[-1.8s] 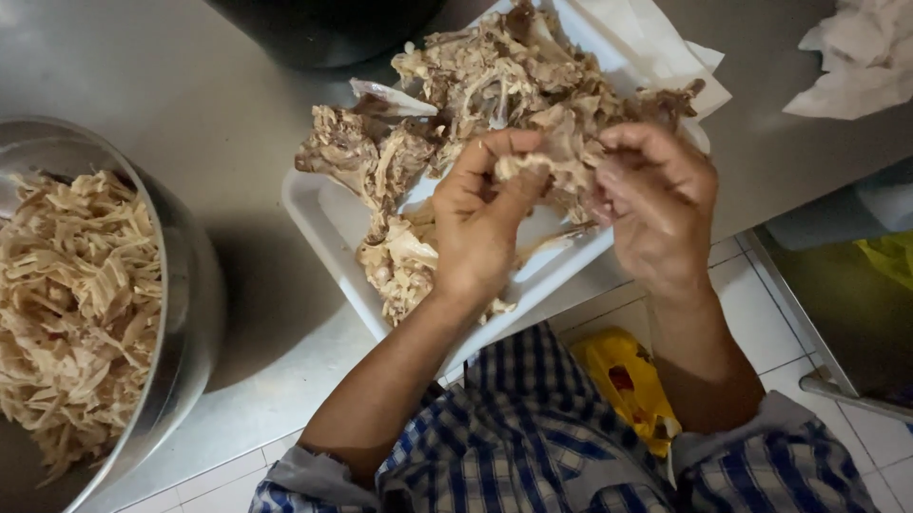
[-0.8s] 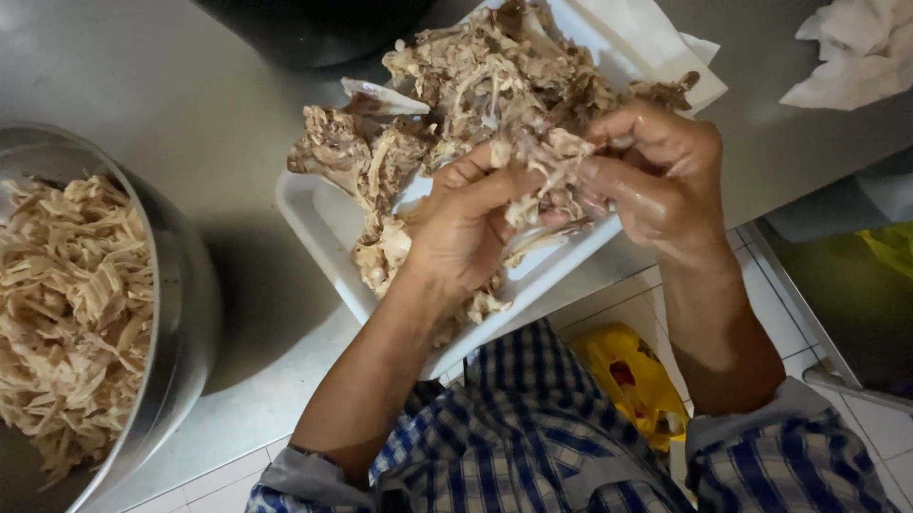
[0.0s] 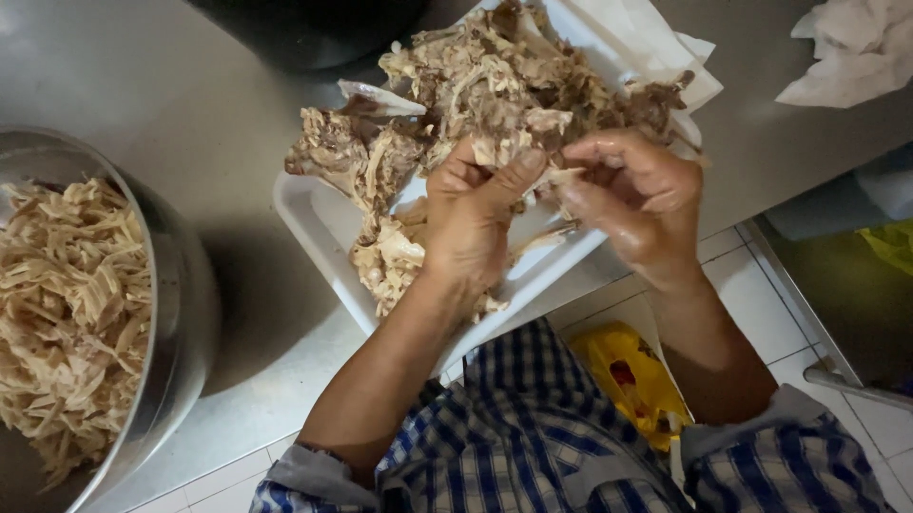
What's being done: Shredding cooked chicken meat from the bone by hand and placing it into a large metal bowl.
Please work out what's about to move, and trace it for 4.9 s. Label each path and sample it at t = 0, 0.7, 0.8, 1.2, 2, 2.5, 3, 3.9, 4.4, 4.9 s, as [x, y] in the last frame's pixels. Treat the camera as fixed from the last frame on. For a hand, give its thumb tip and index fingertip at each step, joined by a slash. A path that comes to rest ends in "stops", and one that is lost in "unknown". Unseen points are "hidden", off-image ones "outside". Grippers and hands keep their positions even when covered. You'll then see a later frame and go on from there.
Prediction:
bony piece of cooked chicken: [522, 145] [517, 150] [517, 150] [513, 143] [513, 141] [531, 150] [538, 159] [537, 161] [537, 162] [538, 147]
left hand: [542, 147]/[522, 146] [534, 167]/[514, 171] [535, 167]/[512, 173] [545, 160]/[522, 168] [543, 167]/[514, 167] [548, 191]/[541, 162] [539, 206]/[541, 187] [530, 196]/[526, 155] [534, 202]/[539, 184] [539, 182]/[535, 154]
right hand: [565, 184]/[567, 159] [561, 168]/[564, 176] [562, 169]/[566, 173] [559, 168]/[551, 176] [615, 122]/[611, 141] [544, 167]/[542, 138] [533, 173]/[547, 175] [535, 159]/[537, 143] [559, 149]/[556, 147] [559, 168]/[563, 141]

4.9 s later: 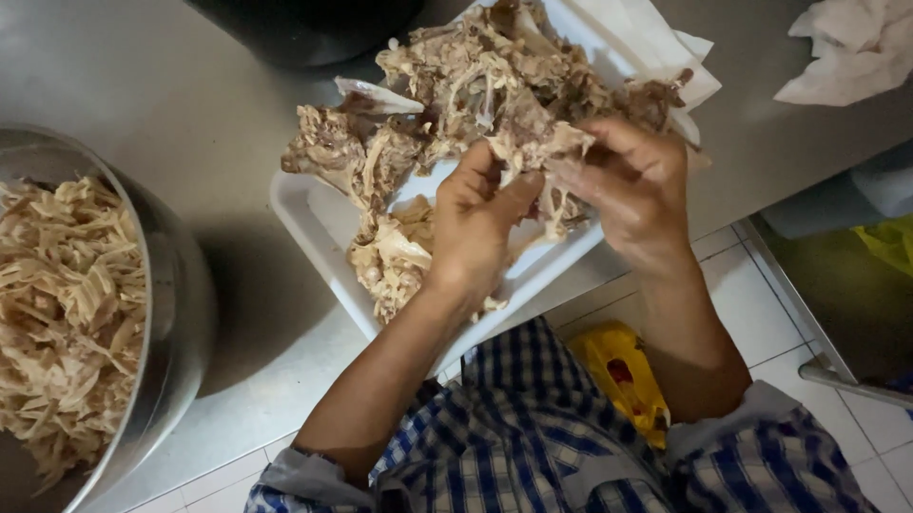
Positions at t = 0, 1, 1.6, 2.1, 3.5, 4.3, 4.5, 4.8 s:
bony piece of cooked chicken: [536, 145] [538, 157] [520, 144] [531, 153] [396, 176] outside outside outside
left hand: [537, 180]/[533, 152] [533, 195]/[529, 201] [526, 170]/[517, 171] [522, 191]/[524, 195] [395, 226]/[391, 231] outside outside outside
right hand: [557, 166]/[561, 139] [562, 158]/[572, 161] [589, 152]/[584, 150] [551, 164]/[543, 167] [490, 148]/[490, 153] [87, 254]/[23, 268] [102, 251]/[79, 269] [74, 258]/outside

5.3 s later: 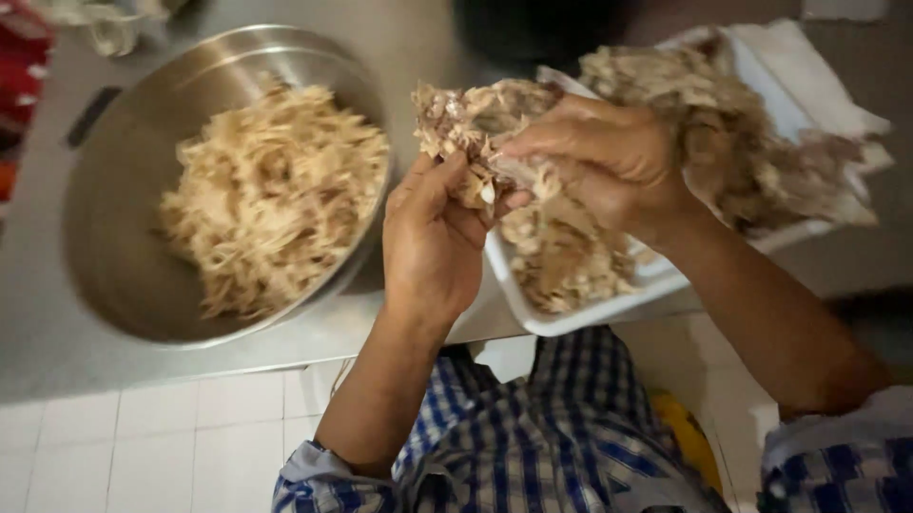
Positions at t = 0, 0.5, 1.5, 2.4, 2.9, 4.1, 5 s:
bony piece of cooked chicken: [478, 131] [609, 146] [680, 143] [694, 168] [681, 159] [671, 159] [667, 181]
left hand: [457, 157]/[462, 172] [591, 160]/[590, 177] [677, 160]/[705, 151] [659, 173]/[631, 151] [659, 192]/[676, 185] [643, 159]/[657, 167] [646, 181]/[652, 198]
right hand: [544, 157]/[508, 146] [680, 176]/[693, 175] [679, 187]/[692, 157] [741, 176]/[720, 145] [710, 169]/[725, 130] [698, 178]/[718, 164] [646, 205]/[653, 172]

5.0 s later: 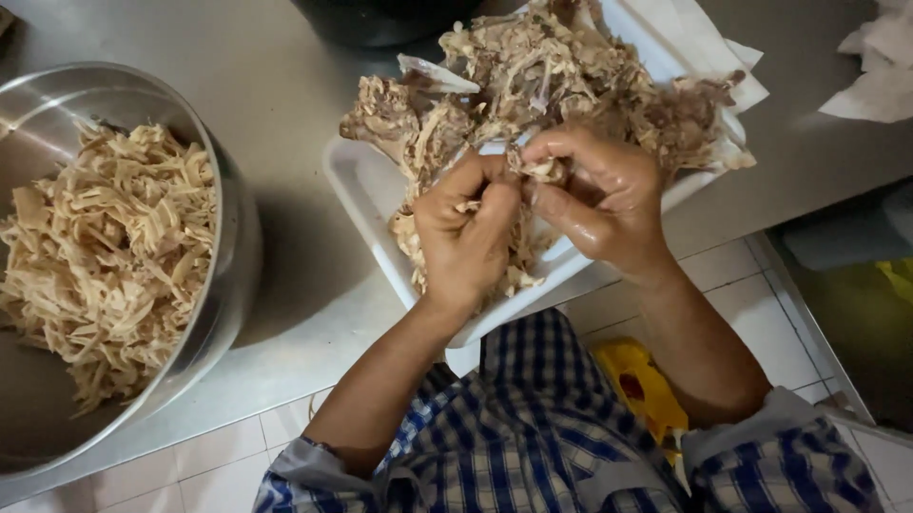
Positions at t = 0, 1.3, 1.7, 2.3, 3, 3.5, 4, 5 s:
bony piece of cooked chicken: [536, 168] [515, 95] hidden hidden hidden hidden hidden hidden
small chicken scrap: hidden hidden hidden hidden [597, 165] [582, 179] [569, 168] [518, 169]
left hand: [513, 173]/[523, 190] [55, 323]/[74, 331] [62, 352]/[80, 347] [27, 357]/[36, 407] [533, 190]/[540, 141] [585, 178]/[604, 152] [567, 179]/[577, 146] [503, 165]/[513, 164]
right hand: [525, 194]/[524, 159] [510, 107]/[507, 72] unknown

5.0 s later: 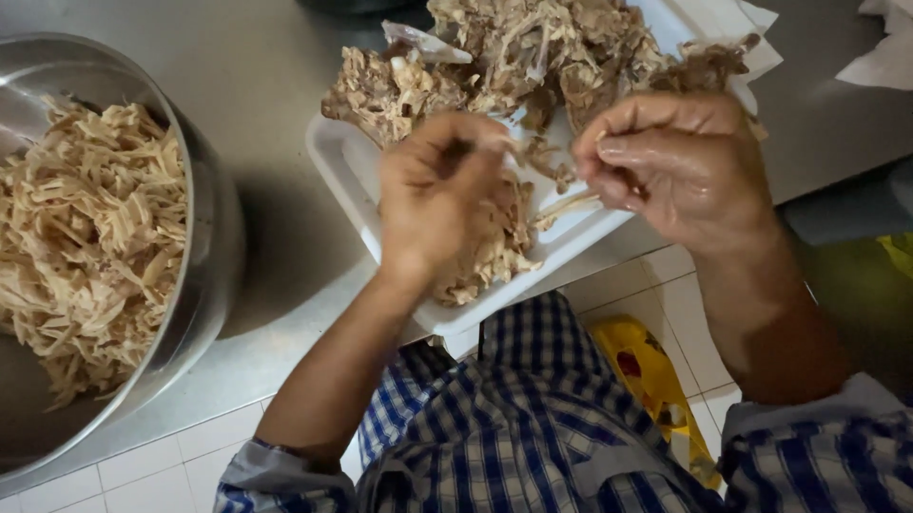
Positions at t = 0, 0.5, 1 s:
left hand: [495, 144]/[506, 143] [438, 233]/[445, 210] [492, 171]/[501, 163]
right hand: [610, 142]/[588, 150] [567, 174]/[557, 172] [549, 135]/[545, 138]

